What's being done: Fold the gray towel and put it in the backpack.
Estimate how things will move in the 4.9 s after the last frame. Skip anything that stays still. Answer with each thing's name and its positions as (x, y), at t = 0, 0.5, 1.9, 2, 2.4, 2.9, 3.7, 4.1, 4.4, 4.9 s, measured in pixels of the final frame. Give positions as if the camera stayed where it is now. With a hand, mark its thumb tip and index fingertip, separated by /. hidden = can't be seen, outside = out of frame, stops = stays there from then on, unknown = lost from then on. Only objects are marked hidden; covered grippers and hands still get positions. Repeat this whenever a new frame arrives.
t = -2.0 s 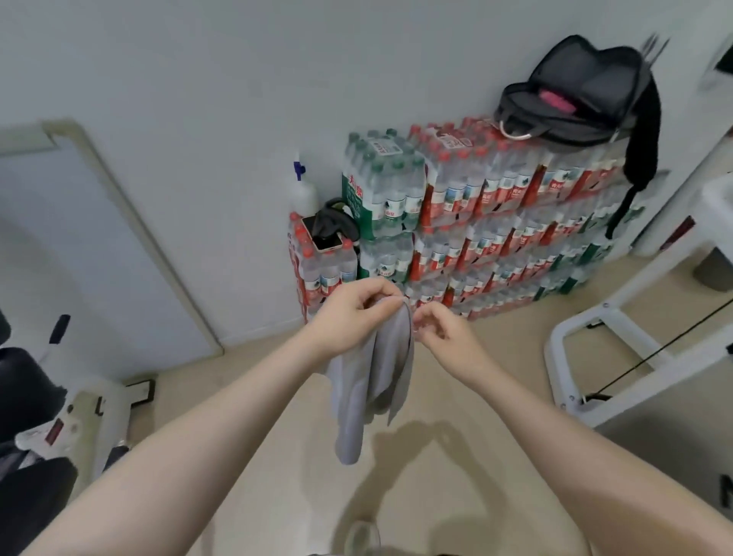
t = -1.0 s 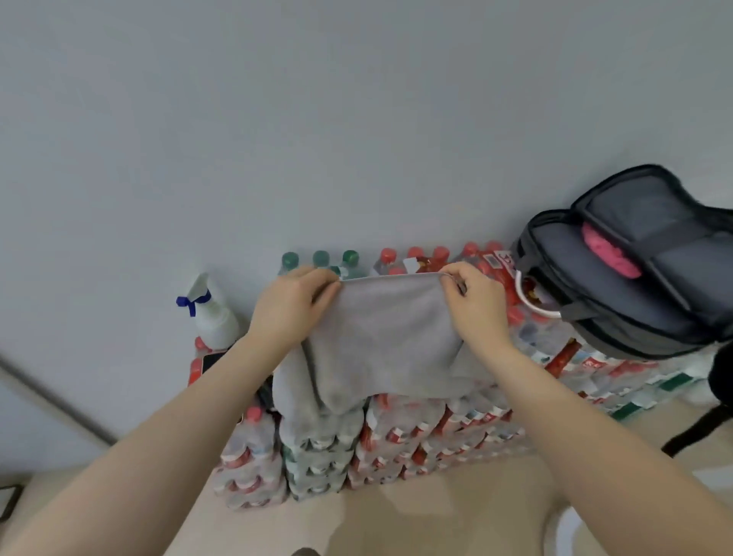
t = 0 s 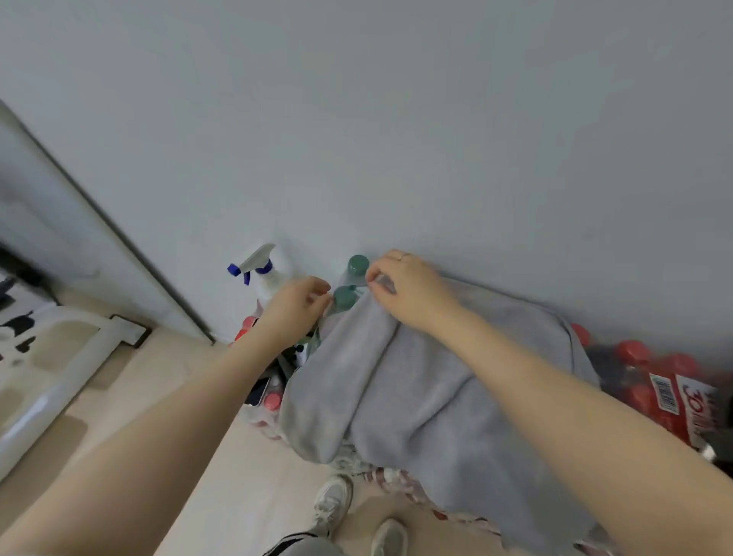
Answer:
gray towel: (441, 395) (428, 398) (439, 378) (438, 377) (449, 405) (375, 366) (337, 349) (340, 385) (350, 419) outside
left hand: (328, 292)/(329, 287) (341, 317)/(332, 330) (553, 445)/(543, 358) (552, 447)/(544, 356) (464, 339)/(462, 312) (328, 275)/(331, 286) (329, 226)/(324, 228) (341, 264)/(350, 278) (345, 282)/(382, 297) (456, 480)/(506, 527)
right hand: (372, 278)/(367, 278) (341, 318)/(331, 322) (587, 417)/(601, 412) (620, 403)/(625, 415) (529, 282)/(529, 297) (382, 277)/(367, 290) (350, 258)/(327, 246) (332, 276)/(322, 277) (341, 304)/(346, 305) (496, 472)/(537, 541)

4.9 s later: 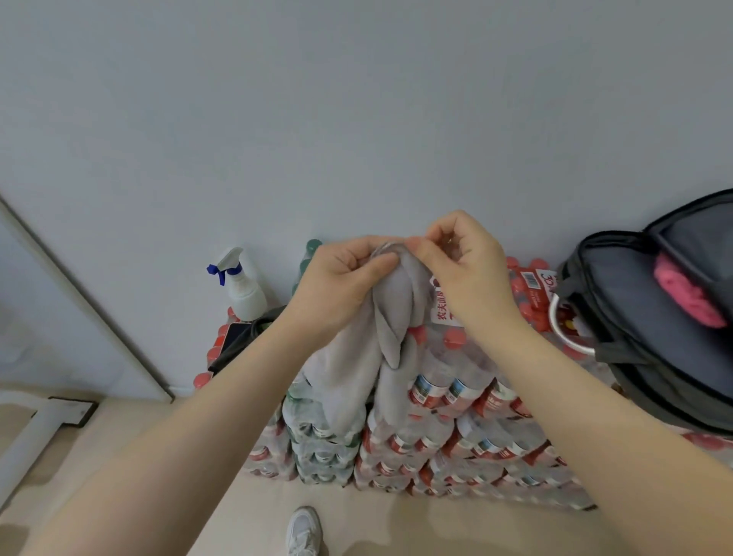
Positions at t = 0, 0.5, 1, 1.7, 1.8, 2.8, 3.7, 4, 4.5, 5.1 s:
gray towel: (372, 332) (411, 370) (448, 384) (423, 323) (417, 316) (407, 306) (411, 305) (411, 309) (427, 320) (418, 288)
left hand: (390, 253)/(410, 246) (359, 246)/(385, 247) (328, 292)/(348, 304) (334, 239)/(343, 245) (333, 229)/(338, 236) (371, 273)/(356, 246) (335, 339)/(328, 346) (319, 334)/(319, 344) (321, 347)/(343, 317) (351, 241)/(339, 256)
right hand: (405, 238)/(422, 245) (480, 386)/(483, 396) (560, 332)/(548, 328) (497, 248)/(496, 252) (486, 241)/(486, 243) (450, 280)/(463, 259) (485, 356)/(482, 362) (503, 355)/(499, 359) (539, 332)/(531, 321) (493, 259)/(492, 265)

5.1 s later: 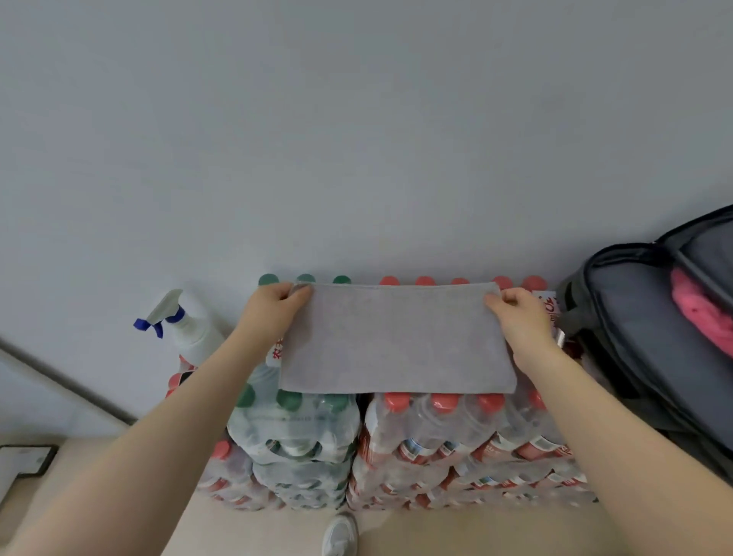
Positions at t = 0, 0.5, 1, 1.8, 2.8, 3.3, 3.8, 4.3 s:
gray towel: (397, 338) (397, 343) (386, 339) (394, 335) (348, 338) (347, 337) (363, 336) (389, 342)
left hand: (309, 286)/(295, 308) (310, 284)/(303, 294) (373, 323)/(357, 283) (455, 358)/(438, 303) (343, 297)/(353, 287) (340, 308)/(322, 295) (362, 287)/(368, 251) (392, 320)/(405, 319)
right hand: (485, 291)/(484, 299) (483, 294)/(481, 303) (402, 322)/(403, 287) (476, 318)/(472, 317) (356, 331)/(372, 293) (368, 325)/(367, 290) (372, 332)/(369, 295) (398, 302)/(410, 337)

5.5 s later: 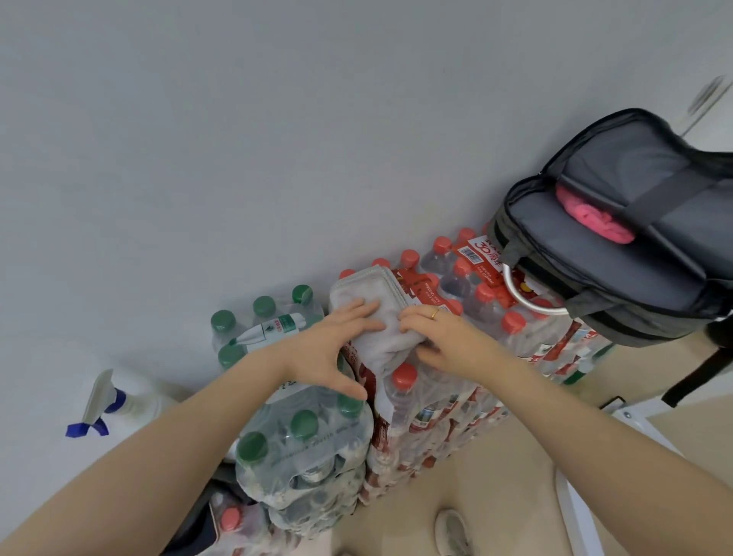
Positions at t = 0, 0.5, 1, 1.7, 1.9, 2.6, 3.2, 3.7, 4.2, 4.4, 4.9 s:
gray towel: (378, 321) (404, 299) (416, 283) (423, 294) (452, 286) (615, 262) (672, 242) (696, 255) (683, 257) (676, 260) (656, 245)
gray backpack: (619, 232) (619, 232) (619, 232) (619, 232) (619, 232) (657, 230) (654, 231) (656, 230) (657, 228) (653, 230) (663, 228)
left hand: (370, 389)/(387, 318) (418, 289)/(406, 245) (417, 301)/(402, 261) (440, 269)/(436, 250) (459, 262)/(458, 231) (616, 277)/(637, 222) (678, 252)/(689, 196) (679, 305)/(691, 249) (683, 271)/(670, 250) (645, 259)/(652, 262) (603, 261)/(596, 258)
right hand: (418, 345)/(400, 330) (446, 262)/(446, 258) (431, 259)/(425, 258) (431, 278)/(421, 246) (468, 253)/(466, 245) (658, 248)/(663, 211) (720, 194)/(721, 177) (721, 208)/(729, 177) (703, 231)/(724, 196) (689, 252)/(708, 213) (647, 266)/(685, 226)

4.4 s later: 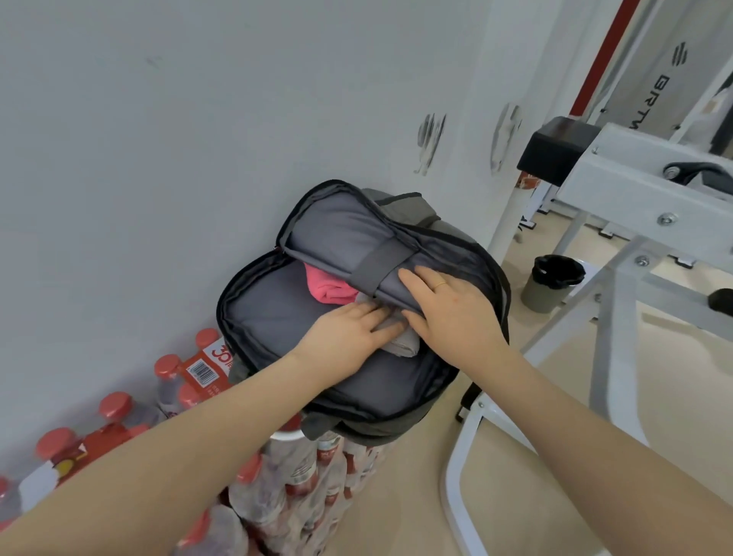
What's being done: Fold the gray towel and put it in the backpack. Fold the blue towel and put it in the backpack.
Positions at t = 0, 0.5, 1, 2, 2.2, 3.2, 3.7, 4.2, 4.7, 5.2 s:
gray towel: (395, 332) (371, 328) stops
left hand: (372, 336)/(388, 329) (312, 367)/(318, 355) (100, 529)/(111, 490) unknown
right hand: (410, 315)/(411, 273) (380, 339)/(399, 288) (173, 430)/(192, 423) unknown

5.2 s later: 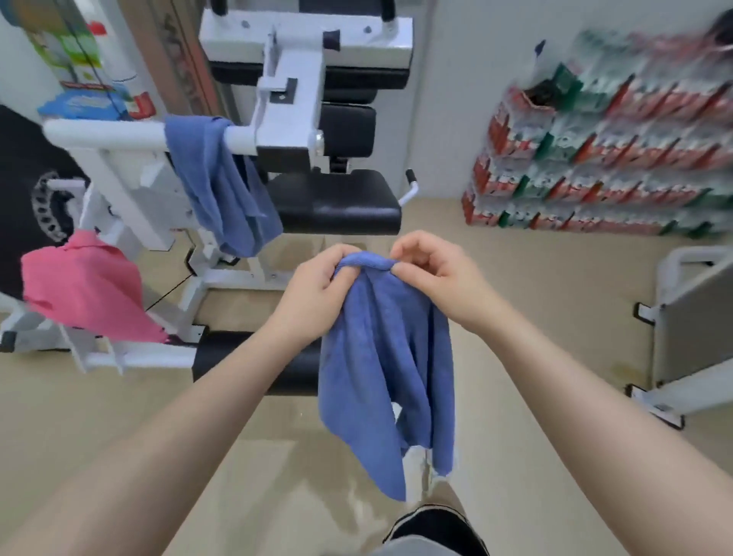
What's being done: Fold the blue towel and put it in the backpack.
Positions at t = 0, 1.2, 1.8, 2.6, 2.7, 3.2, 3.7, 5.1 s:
blue towel: (387, 361) (674, 172) (685, 100) (649, 58) (647, 49) (613, 73) (609, 83) (619, 64)
left hand: (356, 260)/(376, 264) (731, 106)/outside (708, 47)/(715, 47) (660, 10)/(654, 16) outside/(645, 5) (599, 18)/(593, 17) (588, 32)/(581, 45) (682, 31)/(665, 31)
right hand: (390, 267)/(389, 264) outside outside (714, 8)/(708, 11) outside (653, 9)/(652, 4) (598, 31)/(596, 33) (696, 19)/(703, 25)

